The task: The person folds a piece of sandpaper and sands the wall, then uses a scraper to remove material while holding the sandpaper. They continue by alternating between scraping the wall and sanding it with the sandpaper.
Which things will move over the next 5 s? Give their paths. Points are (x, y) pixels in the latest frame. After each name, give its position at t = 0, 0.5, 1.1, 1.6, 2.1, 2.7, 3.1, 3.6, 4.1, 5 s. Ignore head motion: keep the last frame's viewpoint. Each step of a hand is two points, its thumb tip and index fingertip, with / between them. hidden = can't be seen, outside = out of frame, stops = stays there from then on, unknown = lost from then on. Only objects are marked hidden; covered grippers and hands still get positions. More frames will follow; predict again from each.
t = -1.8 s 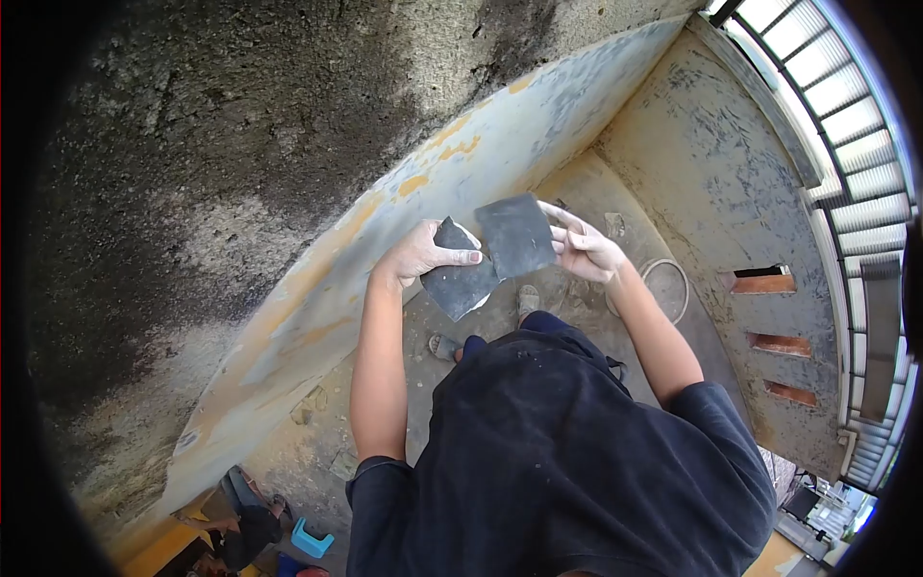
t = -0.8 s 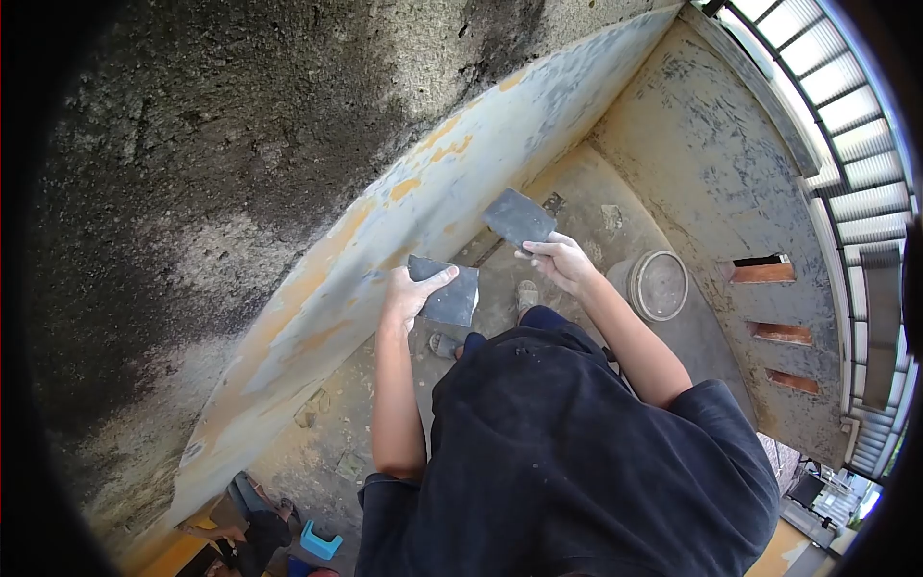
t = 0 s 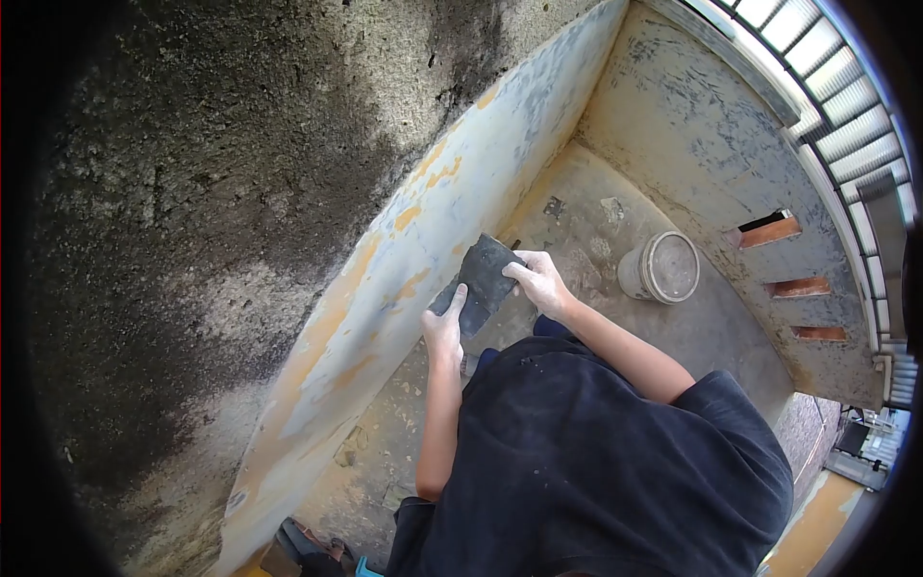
folded dark gray sandpaper: (489, 268) (476, 233) (493, 113) (434, 164) (413, 193) (436, 161) (423, 180) (430, 174) (443, 155) (438, 162)
dark gray sandpaper piece: (461, 307) (423, 290) (394, 262) (401, 294) (394, 315) (402, 294) stops
left hand: (459, 287)/(455, 288) (421, 287)/(414, 286) (398, 263)/(387, 269) (400, 297)/(398, 290) (394, 309)/(396, 298) (398, 302)/(399, 292) stops
right hand: (504, 269)/(495, 272) (486, 223)/(477, 215) (492, 120)/(498, 106) (423, 187)/(442, 158) (404, 215)/(419, 189) (429, 178)/(446, 156) (418, 190)/(434, 164) (427, 185)/(441, 160) (441, 170)/(455, 152) (433, 179)/(445, 156)

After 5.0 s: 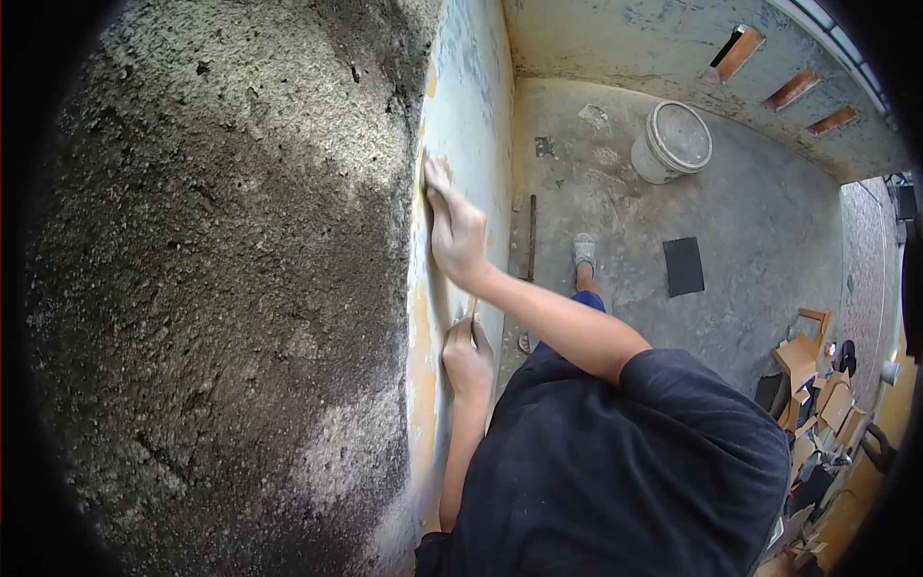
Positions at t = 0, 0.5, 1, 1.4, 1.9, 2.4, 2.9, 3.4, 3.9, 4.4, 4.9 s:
folded dark gray sandpaper: (427, 176) (428, 151) (435, 135) (432, 134) (436, 148) (439, 171) (436, 199) (431, 219) (433, 218) (427, 211) (425, 181)
dark gray sandpaper piece: (473, 316) (473, 311) (474, 313) (473, 312) (473, 314) (477, 325) (474, 340) (473, 333) (473, 326) (473, 319) (464, 299)
left hand: (474, 323)/(471, 319) (474, 323)/(471, 320) (474, 326)/(470, 323) (473, 325)/(471, 324) (473, 326)/(471, 326) (478, 327)/(476, 327) (476, 326)/(474, 324) (484, 310)/(478, 306) (480, 302)/(475, 301) (474, 308)/(473, 303) (470, 311)/(464, 306)
right hand: (434, 195)/(430, 165) (430, 179)/(427, 148) (432, 177)/(430, 145) (430, 179)/(427, 142) (432, 190)/(428, 156) (430, 203)/(426, 173) (430, 234)/(422, 204) (428, 256)/(418, 226) (429, 253)/(424, 222) (432, 231)/(422, 200) (432, 194)/(424, 163)

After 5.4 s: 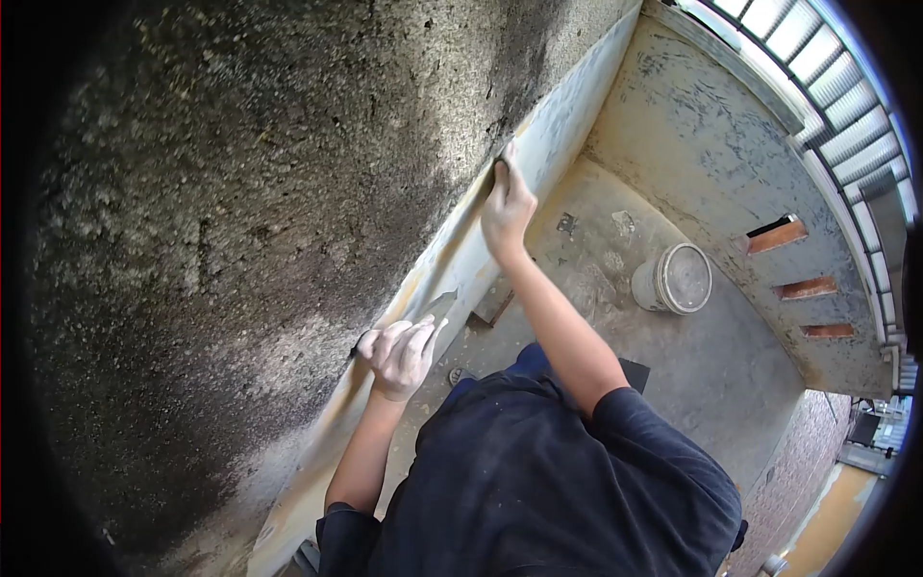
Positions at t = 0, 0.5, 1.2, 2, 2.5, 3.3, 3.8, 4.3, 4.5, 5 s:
folded dark gray sandpaper: (500, 162) (502, 157) (465, 211) (473, 214) (472, 212) (481, 205) (476, 213) (456, 232) stops
dark gray sandpaper piece: (436, 310) (440, 298) (436, 327) (438, 327) (441, 318) (440, 317) (441, 313) (438, 310) (436, 323) (434, 349)
left hand: (435, 325)/(429, 328) (432, 318)/(431, 317) (433, 339)/(423, 343) (434, 333)/(426, 338) (435, 329)/(428, 334) (435, 325)/(429, 331) (436, 323)/(429, 330) (431, 319)/(425, 326) (433, 328)/(424, 335) (433, 348)/(424, 357)
right hand: (500, 168)/(509, 145) (500, 169)/(510, 139) (460, 228)/(468, 202) (459, 244)/(461, 212) (460, 234)/(467, 204) (462, 232)/(470, 200) (460, 240)/(464, 212) (448, 257)/(453, 226) (440, 264)/(452, 228) (431, 267)/(451, 228)

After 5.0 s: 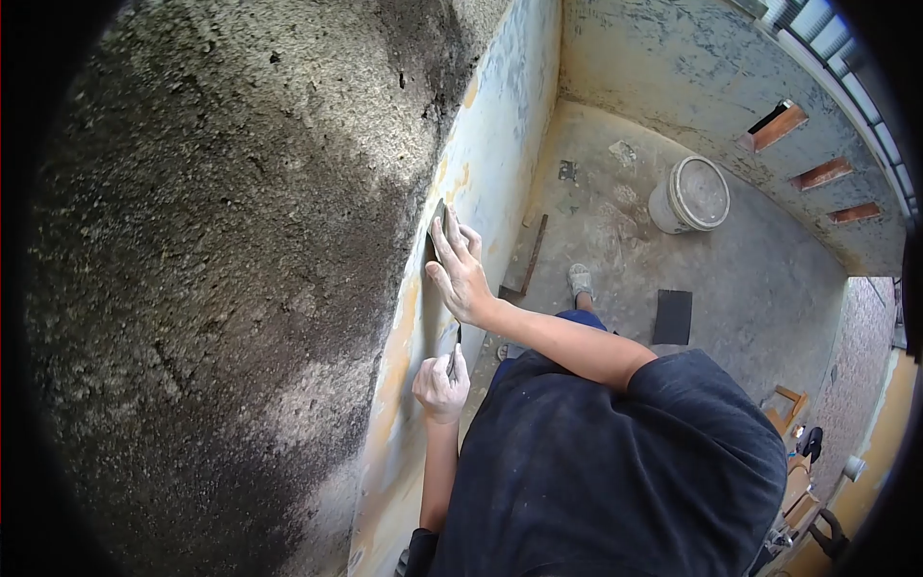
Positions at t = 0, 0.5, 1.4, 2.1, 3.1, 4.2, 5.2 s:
folded dark gray sandpaper: (440, 226) (443, 225) (442, 208) (464, 161) (448, 191) (474, 113) (459, 159)
dark gray sandpaper piece: (456, 346) (465, 351) (459, 365) (465, 353) (461, 327) (458, 293) (459, 296)
left hand: (455, 346)/(447, 357) (465, 350)/(456, 358) (463, 357)/(454, 365) (466, 339)/(456, 346) (455, 310)/(455, 311) (460, 304)/(454, 308) (459, 299)/(454, 307)
right hand: (427, 267)/(432, 222) (425, 266)/(434, 220) (426, 240)/(440, 206) (460, 165)/(451, 168) (434, 204)/(435, 196) (470, 122)/(465, 138) (450, 168)/(449, 178)

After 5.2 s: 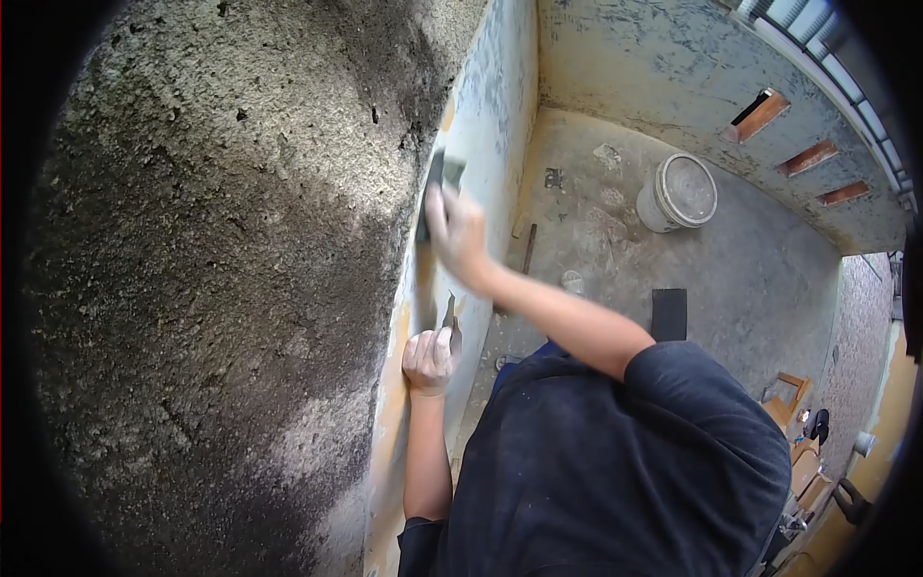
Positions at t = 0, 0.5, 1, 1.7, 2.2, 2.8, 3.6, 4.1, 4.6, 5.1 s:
folded dark gray sandpaper: (440, 185) (430, 236) (430, 232) (448, 140) (439, 169) (428, 239) (442, 172) (442, 179) (435, 215) (429, 228)
dark gray sandpaper piece: (450, 319) (455, 341) (453, 335) (449, 315) (450, 321) (453, 332) (446, 308) (447, 305) (446, 317) (451, 330)
left hand: (450, 322)/(446, 330) (450, 321)/(445, 330) (450, 318)/(446, 325) (448, 316)/(442, 323) (447, 315)/(441, 323) (447, 310)/(442, 317) (445, 308)/(441, 314) (447, 302)/(440, 309) (446, 298)/(440, 303) (455, 310)/(445, 317)
right hand: (432, 195)/(432, 204) (424, 245)/(425, 234) (422, 240)/(420, 217) (444, 138)/(444, 159) (432, 175)/(436, 193) (426, 231)/(424, 235) (432, 180)/(431, 187) (436, 184)/(434, 180) (426, 228)/(427, 202) (423, 232)/(423, 216)

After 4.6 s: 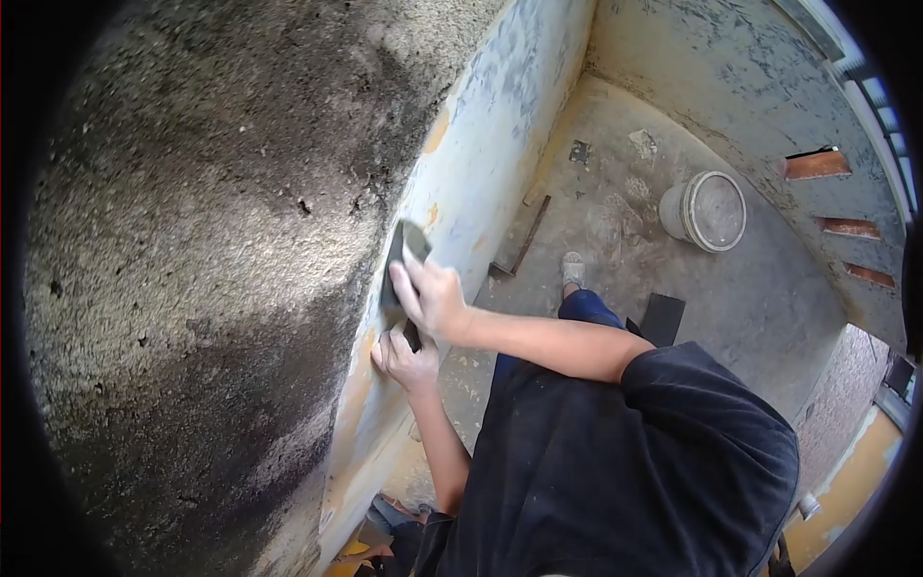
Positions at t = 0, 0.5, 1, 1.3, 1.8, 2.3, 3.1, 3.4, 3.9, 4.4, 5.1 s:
folded dark gray sandpaper: (405, 254) (397, 269) (446, 155) (405, 266) (407, 273) (430, 196) (395, 279) (442, 167) (449, 157) (431, 188) (429, 192)
dark gray sandpaper piece: (412, 336) (417, 346) (427, 335) (419, 351) (419, 349) (430, 328) (421, 324) (418, 322) (428, 324) stops
left hand: (417, 315)/(408, 323) (424, 325)/(413, 334) (430, 327)/(419, 335) (431, 329)/(418, 337) (430, 328)/(419, 336) (435, 323)/(426, 321) (429, 321)/(421, 321) (421, 319)/(415, 321) (430, 318)/(427, 316) stops
right hand: (394, 268)/(399, 236) (390, 274)/(392, 253) (430, 158)/(446, 137) (391, 271)/(411, 228) (389, 279)/(409, 243) (407, 217)/(429, 178) (379, 292)/(392, 254) (432, 178)/(424, 187) (439, 162)/(436, 174) (417, 201)/(418, 211) (415, 204)/(414, 199)

